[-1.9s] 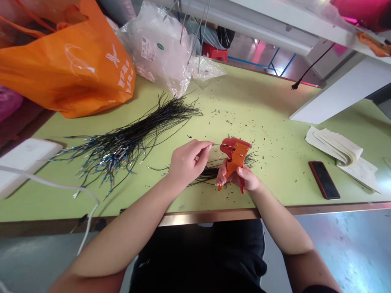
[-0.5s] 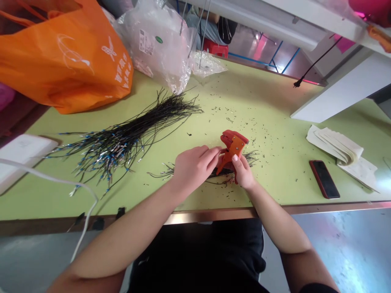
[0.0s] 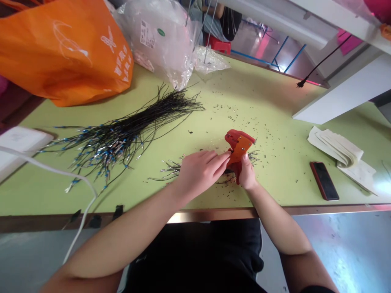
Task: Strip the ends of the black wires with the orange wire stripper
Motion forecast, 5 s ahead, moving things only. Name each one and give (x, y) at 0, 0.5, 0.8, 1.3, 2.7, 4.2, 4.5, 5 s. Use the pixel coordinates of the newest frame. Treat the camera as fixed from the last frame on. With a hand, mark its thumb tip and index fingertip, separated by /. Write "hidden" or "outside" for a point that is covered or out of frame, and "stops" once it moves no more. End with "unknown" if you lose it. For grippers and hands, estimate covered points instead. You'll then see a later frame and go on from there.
orange wire stripper: (239, 150) (241, 152) (241, 152) (240, 153) (253, 151) (274, 140) stops
left hand: (224, 158)/(228, 156) (225, 160)/(232, 158) (225, 160)/(231, 158) (225, 160)/(232, 159) (226, 158)/(230, 157) (293, 225)/(287, 225) (293, 235)/(285, 231) (263, 215)/(252, 216)
right hand: (244, 152)/(224, 151) (248, 154)/(225, 149) (247, 155)/(225, 152) (247, 156)/(223, 158) (236, 158)/(234, 157) (261, 139)/(258, 141) stops

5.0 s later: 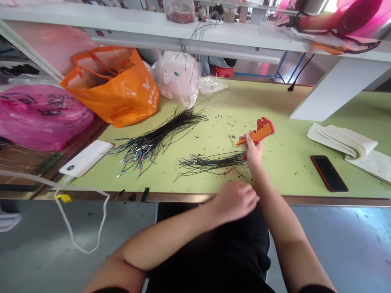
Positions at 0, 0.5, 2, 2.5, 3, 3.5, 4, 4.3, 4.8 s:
orange wire stripper: (259, 133) (265, 133) (253, 134) (251, 137) (235, 141) (230, 145) stops
black wire: hidden hidden (204, 145) (221, 144) (218, 137) (217, 140) stops
left hand: (255, 197)/(247, 200) (216, 154)/(215, 157) (192, 150)/(200, 147) (221, 148)/(222, 145) (214, 139)/(217, 140) (206, 141)/(214, 141) stops
right hand: (247, 134)/(246, 137) (253, 132)/(254, 135) (242, 137)/(241, 137) (235, 140)/(235, 141) (234, 143)/(227, 152) (231, 149)/(223, 157) (229, 149)/(224, 159) stops

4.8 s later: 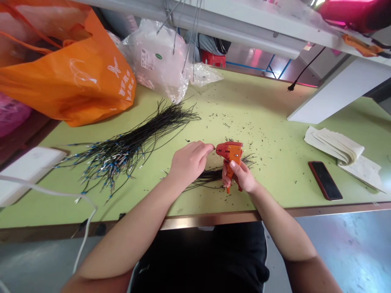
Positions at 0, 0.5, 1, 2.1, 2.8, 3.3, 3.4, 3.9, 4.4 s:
orange wire stripper: (232, 159) (240, 155) (235, 153) (231, 153) (237, 154) stops
black wire: (214, 149) (208, 144) (222, 153) (222, 156) (226, 159) stops
left hand: (202, 150)/(211, 151) (198, 145)/(206, 147) (217, 156)/(219, 155) (217, 158)/(218, 161) (221, 161)/(224, 164) stops
right hand: (231, 162)/(227, 175) (241, 157)/(230, 167) (238, 156)/(223, 162) (231, 158)/(222, 160) (238, 157)/(225, 159) stops

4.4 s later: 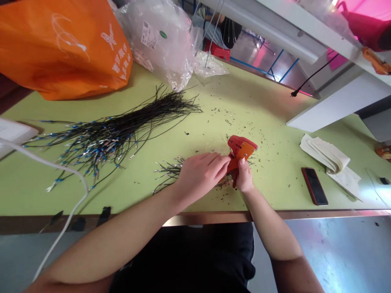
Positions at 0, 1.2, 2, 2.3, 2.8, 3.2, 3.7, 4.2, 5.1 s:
orange wire stripper: (241, 153) (239, 153) (239, 154) (246, 151) (249, 150) (259, 146) (265, 146) (259, 146) (258, 146)
black wire: (230, 158) (230, 158) (231, 160) (232, 160) (229, 156) (227, 152) (212, 145) (154, 121) hidden
left hand: (225, 160)/(227, 162) (224, 160)/(228, 163) (225, 162)/(229, 165) (225, 161)/(229, 164) (225, 158)/(226, 160) (223, 155)/(224, 153) (206, 145)/(205, 146) (153, 119)/(151, 119) (220, 169)/(216, 170)
right hand: (242, 157)/(227, 158) (238, 158)/(224, 159) (240, 159)/(228, 172) (245, 155)/(231, 165) (233, 157)/(232, 158) (246, 147)/(244, 148) (256, 142)/(254, 145) (254, 141)/(247, 147) (255, 143)/(245, 148)

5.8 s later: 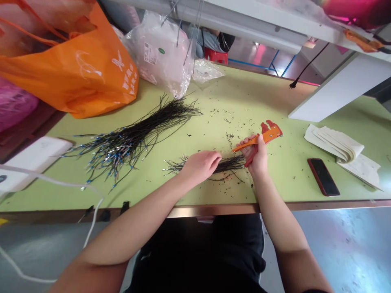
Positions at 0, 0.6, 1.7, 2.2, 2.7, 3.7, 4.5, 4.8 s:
orange wire stripper: (263, 138) (260, 137) (251, 138) (246, 142) (235, 147) (229, 155) stops
black wire: (222, 158) (214, 146) (203, 139) (204, 141) (219, 154) (212, 147) stops
left hand: (218, 159)/(218, 162) (212, 147)/(211, 151) (194, 139)/(196, 141) (199, 142)/(201, 142) (215, 158)/(218, 155) (208, 148)/(210, 149) stops
right hand: (261, 134)/(252, 140) (259, 133)/(251, 139) (242, 142)/(241, 140) (234, 149)/(233, 148) (223, 157)/(222, 156) (225, 165)/(218, 169) (225, 161)/(222, 171) (224, 161)/(223, 172)

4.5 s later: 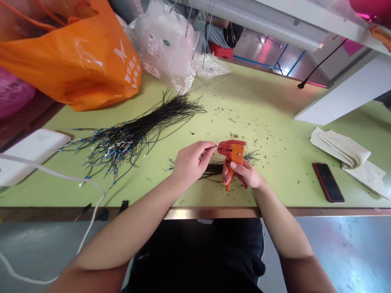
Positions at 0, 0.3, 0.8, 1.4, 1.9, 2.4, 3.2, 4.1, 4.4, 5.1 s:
orange wire stripper: (235, 157) (235, 157) (234, 155) (241, 150) (233, 150) (235, 150) stops
black wire: (217, 147) (217, 147) (215, 145) (218, 146) (224, 151) (224, 153) (226, 156) stops
left hand: (213, 148)/(214, 149) (213, 149)/(215, 149) (209, 146)/(212, 148) (213, 149)/(215, 149) (219, 154)/(220, 155) (218, 155)/(222, 157) (221, 159)/(223, 160) (222, 161)/(223, 163) stops
right hand: (230, 163)/(226, 173) (230, 163)/(227, 174) (229, 160)/(230, 173) (245, 151)/(228, 158) (236, 153)/(220, 159) (236, 153)/(221, 156) (239, 154)/(226, 155) (237, 155)/(227, 157) (237, 154)/(226, 158) (235, 157)/(226, 169)

